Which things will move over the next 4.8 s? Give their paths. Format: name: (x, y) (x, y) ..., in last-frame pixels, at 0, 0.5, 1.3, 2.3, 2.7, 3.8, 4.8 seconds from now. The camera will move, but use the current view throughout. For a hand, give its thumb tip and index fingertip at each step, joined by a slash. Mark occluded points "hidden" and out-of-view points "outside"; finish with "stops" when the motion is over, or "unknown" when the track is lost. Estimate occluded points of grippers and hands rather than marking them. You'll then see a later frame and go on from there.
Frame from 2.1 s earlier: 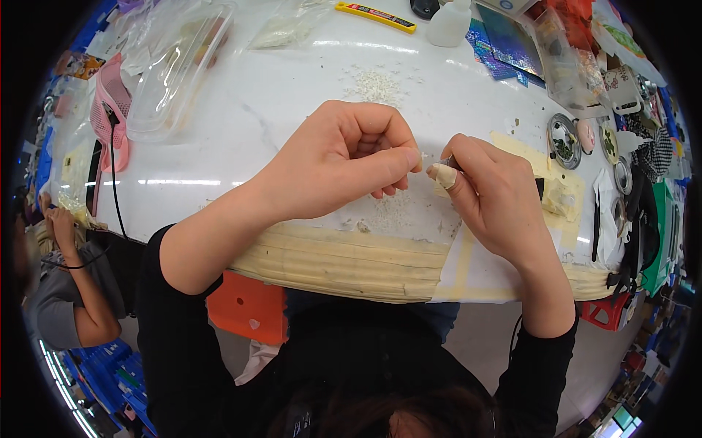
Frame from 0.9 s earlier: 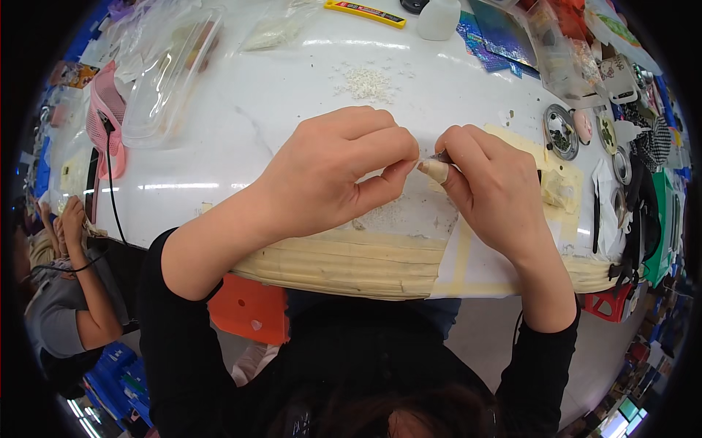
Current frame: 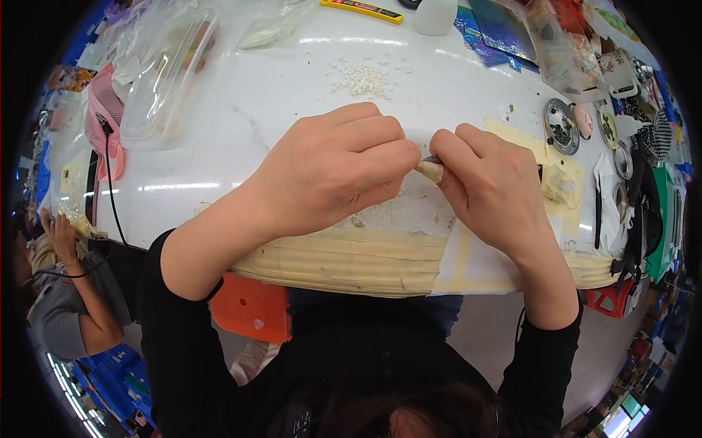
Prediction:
small metal craft blade: (433, 159) (433, 162) (438, 157) (433, 160) (432, 162) (456, 158) (466, 147)
left hand: (382, 166)/(399, 161) (389, 166)/(401, 165) (408, 154)/(400, 174) (393, 170)/(394, 169) (392, 170)/(396, 171) (405, 154)/(395, 173) (384, 129)/(376, 136)

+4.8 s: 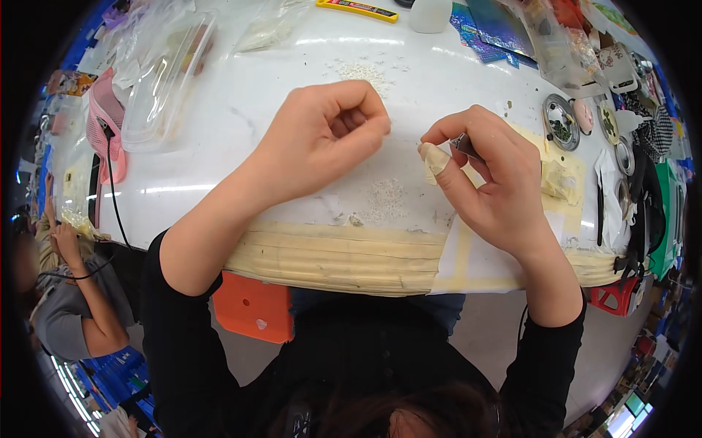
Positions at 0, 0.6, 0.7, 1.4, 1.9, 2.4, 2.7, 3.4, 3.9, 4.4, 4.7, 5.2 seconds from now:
small metal craft blade: (463, 143) (467, 140) (467, 141) (459, 141) (460, 144) (453, 160) (452, 158) (466, 174) (469, 176) (474, 174) (477, 166) (443, 147)
tiny white plastic piece: hidden hidden hidden (399, 174) (411, 148) (418, 150) (414, 148) (423, 146) (414, 138) (420, 147) (422, 149) (415, 147)
left hand: (381, 128)/(373, 135) (377, 189)/(381, 169) (378, 193)/(384, 175) (389, 177)/(388, 170) (400, 152)/(408, 139) (412, 151)/(414, 139) (408, 149)/(414, 139) (412, 155)/(420, 151) (402, 142)/(412, 141) (407, 153)/(414, 152) (408, 156)/(412, 156) (395, 155)/(402, 152)
right hand: (434, 156)/(437, 143) (435, 150)/(442, 137) (435, 149)/(441, 136) (435, 153)/(437, 138) (439, 159)/(437, 141) (426, 168)/(424, 155) (432, 166)/(427, 151) (446, 160)/(438, 141) (451, 168)/(424, 136) (451, 163)/(430, 139) (447, 164)/(436, 148) (426, 168)/(439, 146)

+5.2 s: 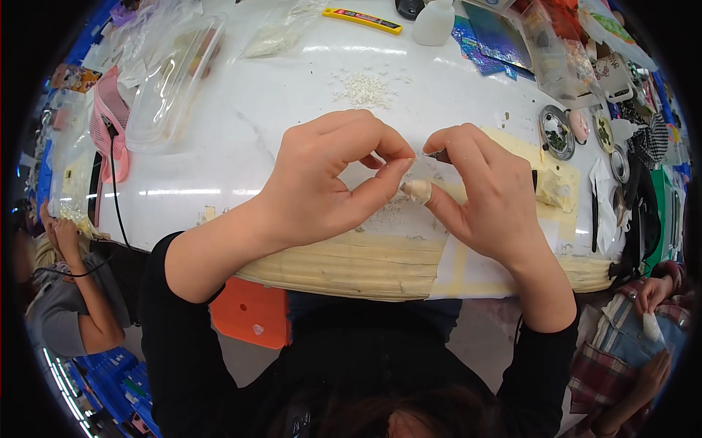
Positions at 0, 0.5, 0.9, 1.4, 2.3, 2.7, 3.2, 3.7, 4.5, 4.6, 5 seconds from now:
small metal craft blade: (442, 157) (434, 163) (435, 160) (433, 164) (472, 171) (456, 182) (477, 171) (468, 173) (437, 163) (437, 163) (436, 168)
tiny white plastic piece: (416, 157) (419, 164) hidden hidden (414, 152) (415, 154) (418, 146) (418, 155) (430, 160) (429, 161) (429, 166)
left hand: (396, 164)/(403, 161) (395, 163)/(406, 160) (392, 160)/(408, 157) (383, 165)/(405, 157) (405, 151)/(405, 157) (408, 158)/(416, 165) (405, 146)/(418, 158) (398, 167)/(411, 159) (398, 165)/(422, 156) (396, 165)/(422, 156) (393, 168)/(419, 162)
right hand: (425, 177)/(438, 156) (429, 169)/(444, 163) (425, 169)/(443, 162) (430, 170)/(441, 166) (441, 168)/(435, 149) (444, 167)/(427, 148) (446, 170)/(428, 149) (442, 173)/(433, 154) (422, 173)/(445, 165) stops

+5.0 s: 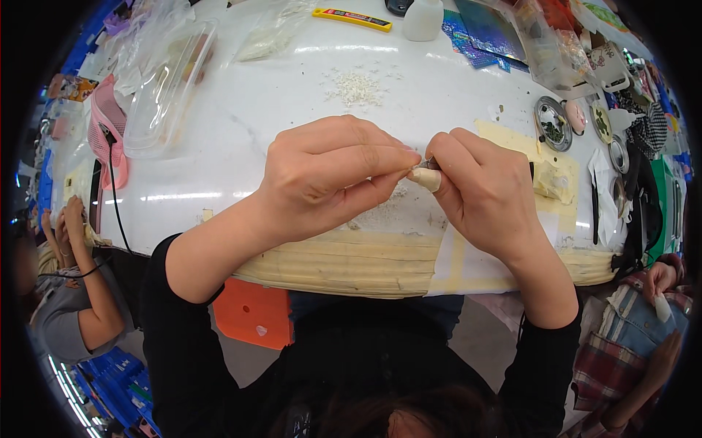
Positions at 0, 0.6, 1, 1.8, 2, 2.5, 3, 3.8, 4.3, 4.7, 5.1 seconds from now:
small metal craft blade: (429, 163) (437, 159) (431, 148) (441, 134) (441, 142) (438, 143) (465, 167) (467, 171) (437, 148) (431, 154) (430, 156)
tiny white plastic piece: (421, 161) (413, 152) (363, 96) hidden hidden hidden hidden hidden hidden hidden hidden
left hand: (385, 164)/(411, 157) (384, 160)/(395, 152) (357, 105)/(342, 117) (384, 142)/(389, 134) (363, 153)/(362, 146) (362, 169)/(359, 160) (400, 135)/(409, 152) (398, 154)/(406, 148) (392, 157)/(397, 148) (388, 157)/(405, 150) (387, 156)/(404, 151)
right hand: (420, 170)/(439, 164) (413, 166)/(444, 159) (424, 163)/(432, 153) (427, 150)/(427, 135) (425, 149)/(427, 140) (430, 152)/(423, 141) (436, 161)/(423, 147) (440, 159)/(430, 146) (414, 170)/(435, 150) (412, 163)/(439, 157) (417, 163)/(438, 158)

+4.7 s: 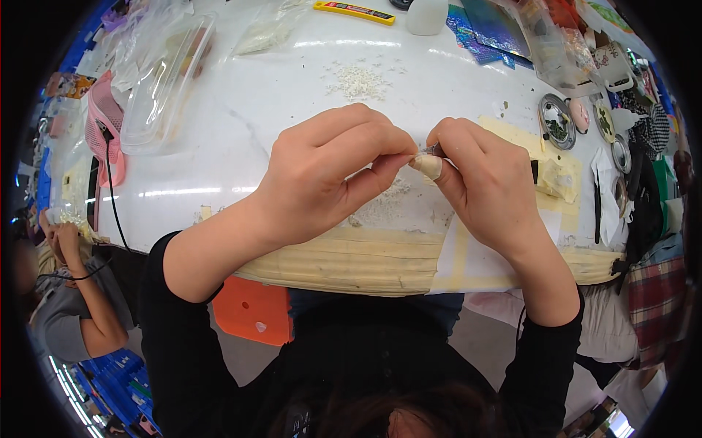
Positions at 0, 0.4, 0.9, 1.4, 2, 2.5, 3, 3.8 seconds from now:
tiny white plastic piece: (418, 153) (416, 156) (417, 154) (418, 156) (410, 141) (411, 154) stops
left hand: (390, 153)/(408, 146) (388, 152)/(407, 147) (387, 154)/(405, 148) (393, 158)/(403, 149) (396, 145)/(397, 149) (387, 156)/(394, 152) stops

